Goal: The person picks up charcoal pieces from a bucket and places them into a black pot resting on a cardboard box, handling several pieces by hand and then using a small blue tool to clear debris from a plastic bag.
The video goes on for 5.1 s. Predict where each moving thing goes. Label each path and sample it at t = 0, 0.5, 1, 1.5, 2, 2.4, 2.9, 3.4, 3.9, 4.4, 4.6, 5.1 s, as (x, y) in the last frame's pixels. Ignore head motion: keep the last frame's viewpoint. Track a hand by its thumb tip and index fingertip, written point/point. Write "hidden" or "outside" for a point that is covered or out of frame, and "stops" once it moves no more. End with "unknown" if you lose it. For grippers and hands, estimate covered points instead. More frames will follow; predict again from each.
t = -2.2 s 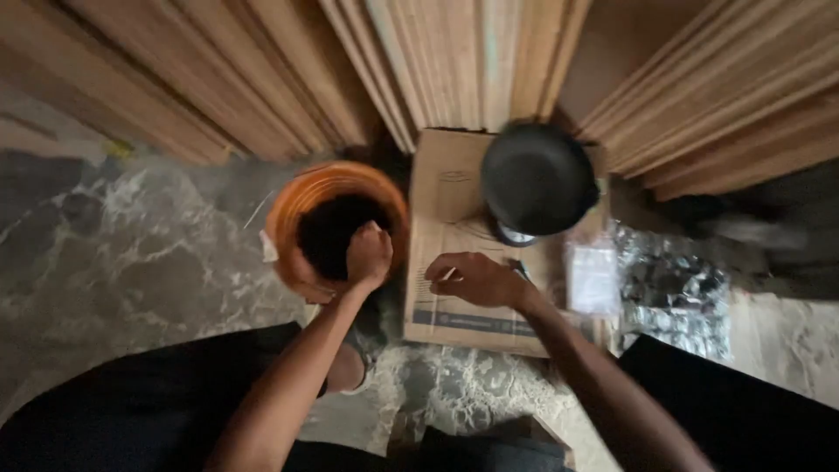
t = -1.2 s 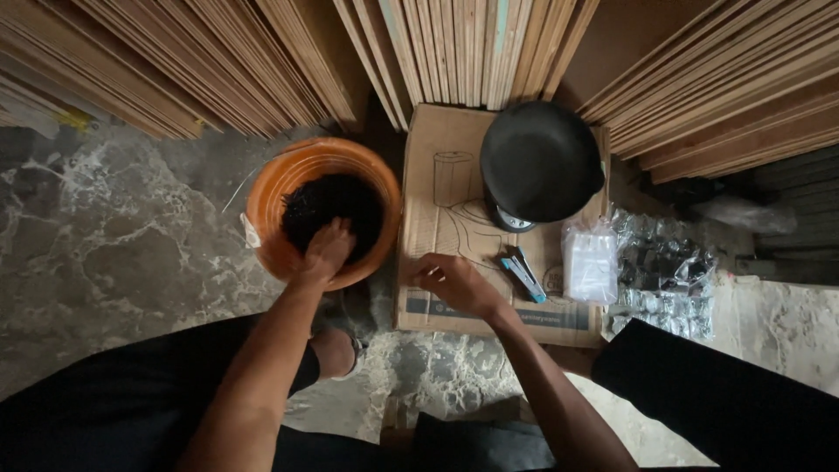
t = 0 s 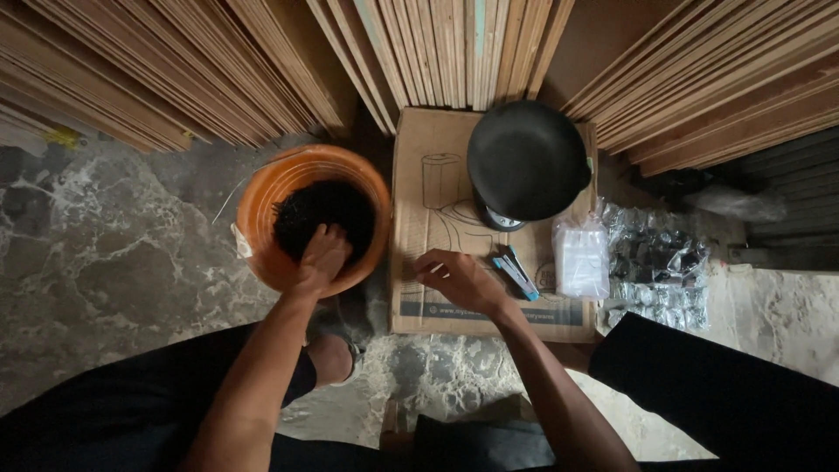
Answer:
small black charcoal sticks: hidden hidden (330, 222) (376, 199) (485, 205) (517, 203) (517, 174) stops
left hand: (340, 257)/(342, 253) (346, 248)/(345, 247) (348, 234)/(345, 237) (395, 205)/(399, 196) (482, 224)/(495, 217) (428, 186)/(423, 181) (347, 244)/(346, 235) (348, 260)/(342, 248) (348, 248)/(347, 263) (346, 245)/(347, 260) (347, 247)/(344, 263) (347, 255)/(345, 256)
right hand: (420, 277)/(413, 267) (420, 277)/(413, 266) (424, 270)/(416, 260) (438, 251)/(423, 237) (496, 206)/(484, 198) (533, 196)/(520, 188) (484, 216)/(478, 193) (425, 272)/(409, 260) (422, 268)/(411, 257) (425, 266)/(414, 255) stops

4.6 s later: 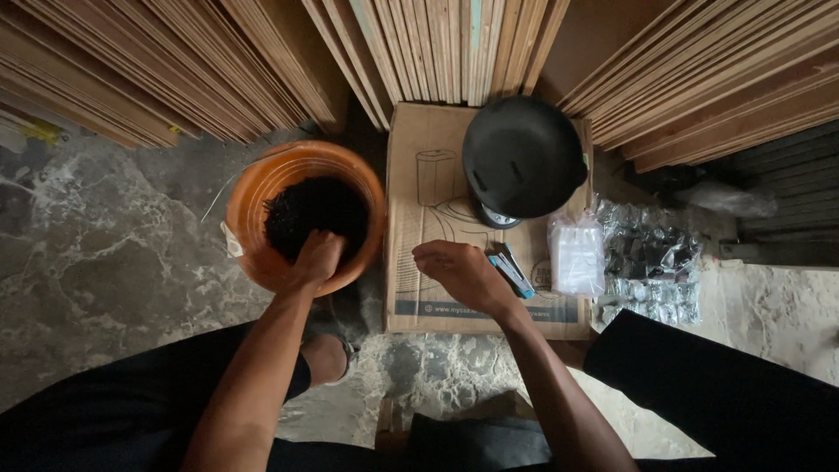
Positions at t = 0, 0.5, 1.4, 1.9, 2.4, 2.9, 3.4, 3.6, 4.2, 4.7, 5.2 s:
small black charcoal piece: hidden hidden (326, 214) (471, 206) (527, 194) (523, 194) (496, 176) (484, 168) stops
left hand: (341, 246)/(338, 263) (341, 254)/(339, 254) (344, 243)/(340, 228) (468, 220)/(477, 210) (410, 191)/(412, 186) (344, 239)/(347, 238) (352, 237)/(344, 230) (352, 240)/(348, 236) (348, 235)/(350, 237) (344, 242)/(345, 240) (345, 234)/(348, 243)
right hand: (423, 267)/(410, 255) (426, 262)/(413, 251) (431, 261)/(415, 251) (480, 204)/(465, 191) (552, 189)/(530, 182) (536, 197)/(535, 174) (474, 226)/(470, 201) (446, 251)/(431, 229) (438, 255)/(423, 239) (445, 253)/(428, 237) (447, 253)/(429, 239)

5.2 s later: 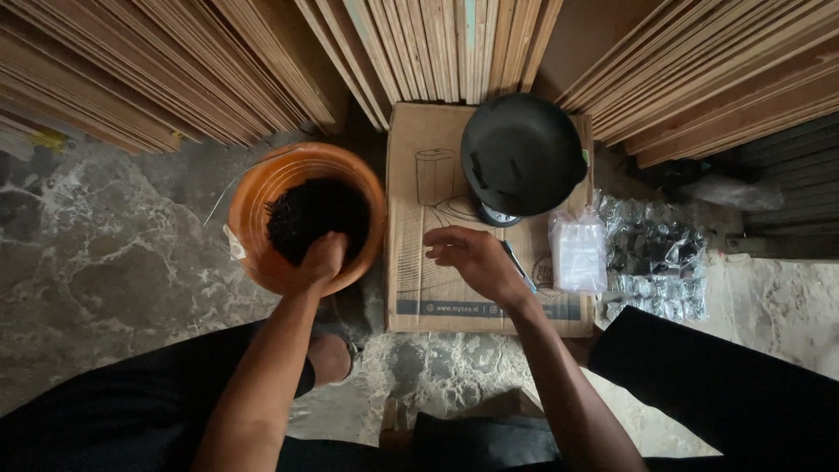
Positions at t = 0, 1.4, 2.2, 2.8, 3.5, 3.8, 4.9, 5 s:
small black charcoal piece: (333, 240) (484, 206) (498, 198) (492, 178) stops
left hand: (341, 234)/(345, 243) (487, 227)/(489, 203) (338, 237)/(342, 238) (346, 237)/(349, 248) (349, 237)/(349, 246) (349, 236)/(349, 248) (351, 244)/(338, 257) (349, 244)/(339, 258)
right hand: (439, 252)/(421, 238) (494, 203)/(486, 193) (505, 205)/(504, 182) (429, 245)/(418, 226) (423, 248)/(406, 235) (421, 248)/(406, 237) (430, 240)/(416, 230) (433, 242)/(418, 232)

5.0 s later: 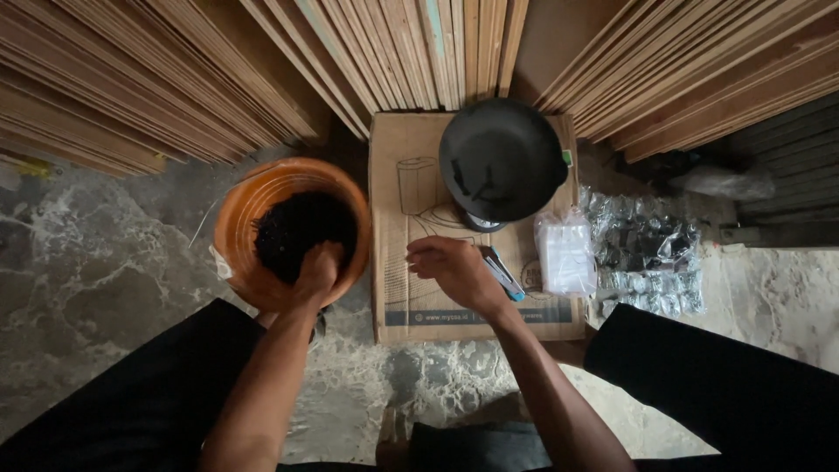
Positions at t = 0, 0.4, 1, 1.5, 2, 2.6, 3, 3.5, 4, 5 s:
small black charcoal piece: hidden hidden hidden (325, 230) (442, 215) (491, 205) (485, 201) (494, 200) stops
left hand: (342, 259)/(333, 273) (345, 262)/(335, 269) (329, 257)/(331, 265) (339, 243)/(331, 240) (442, 230)/(443, 217) (333, 238)/(333, 237) (340, 252)/(340, 238) (336, 241)/(342, 234) (344, 250)/(348, 244) (353, 262)/(344, 251)
right hand: (421, 261)/(405, 251) (421, 261)/(408, 248) (422, 261)/(407, 251) (426, 261)/(411, 248) (450, 216)/(439, 210) (500, 205)/(499, 193) (492, 209)/(495, 190) (416, 258)/(404, 245) (414, 259)/(401, 246) (417, 263)/(404, 252)

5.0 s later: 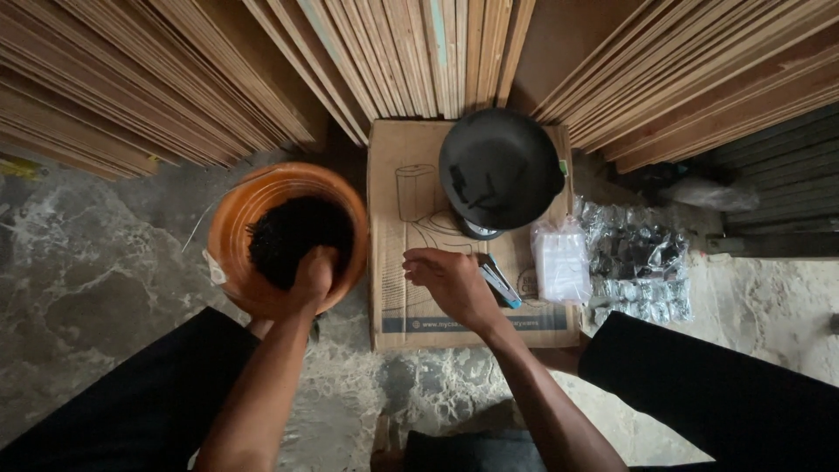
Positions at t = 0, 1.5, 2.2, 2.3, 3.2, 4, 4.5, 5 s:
small black charcoal piece: hidden (313, 220) (459, 214) (462, 209) (456, 187) stops
left hand: (346, 267)/(337, 256) (326, 233)/(324, 227) (456, 244)/(466, 217) (434, 228)/(427, 205) (331, 260)/(329, 239) (333, 260)/(338, 271) (330, 256)/(340, 268) (325, 228)/(327, 225)
right hand: (414, 269)/(402, 257) (425, 267)/(415, 255) (467, 218)/(457, 205) (480, 205)/(472, 203) (429, 252)/(418, 230) (411, 267)/(395, 253) (415, 267)/(401, 252) (421, 257)/(409, 243)

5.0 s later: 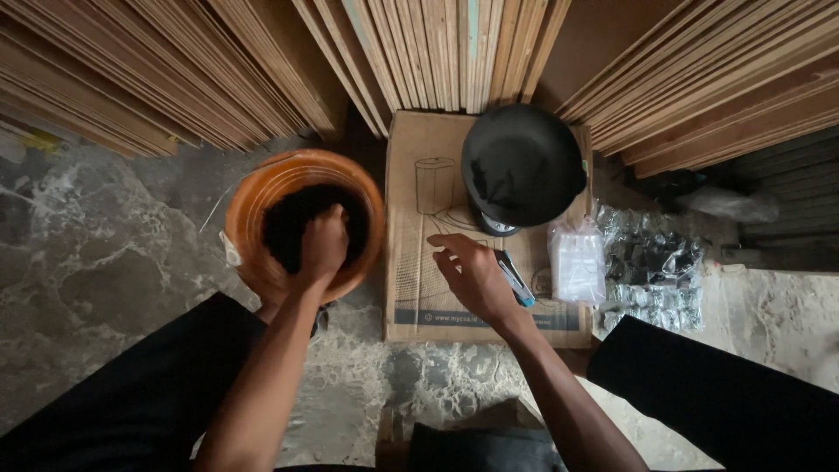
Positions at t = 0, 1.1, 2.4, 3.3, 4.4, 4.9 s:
small black charcoal piece: (340, 212) (509, 206) (530, 162) stops
small black charcoal piece: hidden hidden hidden (316, 206) (452, 209) (490, 212)
left hand: (340, 220)/(342, 218) (444, 203)/(448, 189) (302, 239)/(308, 229) (331, 219)/(328, 218) (447, 207)/(455, 196) (389, 178)/(388, 181)
right hand: (440, 255)/(428, 240) (524, 198)/(514, 194) (430, 252)/(420, 243) (431, 252)/(423, 243) (445, 224)/(449, 199) (496, 211)/(491, 205)

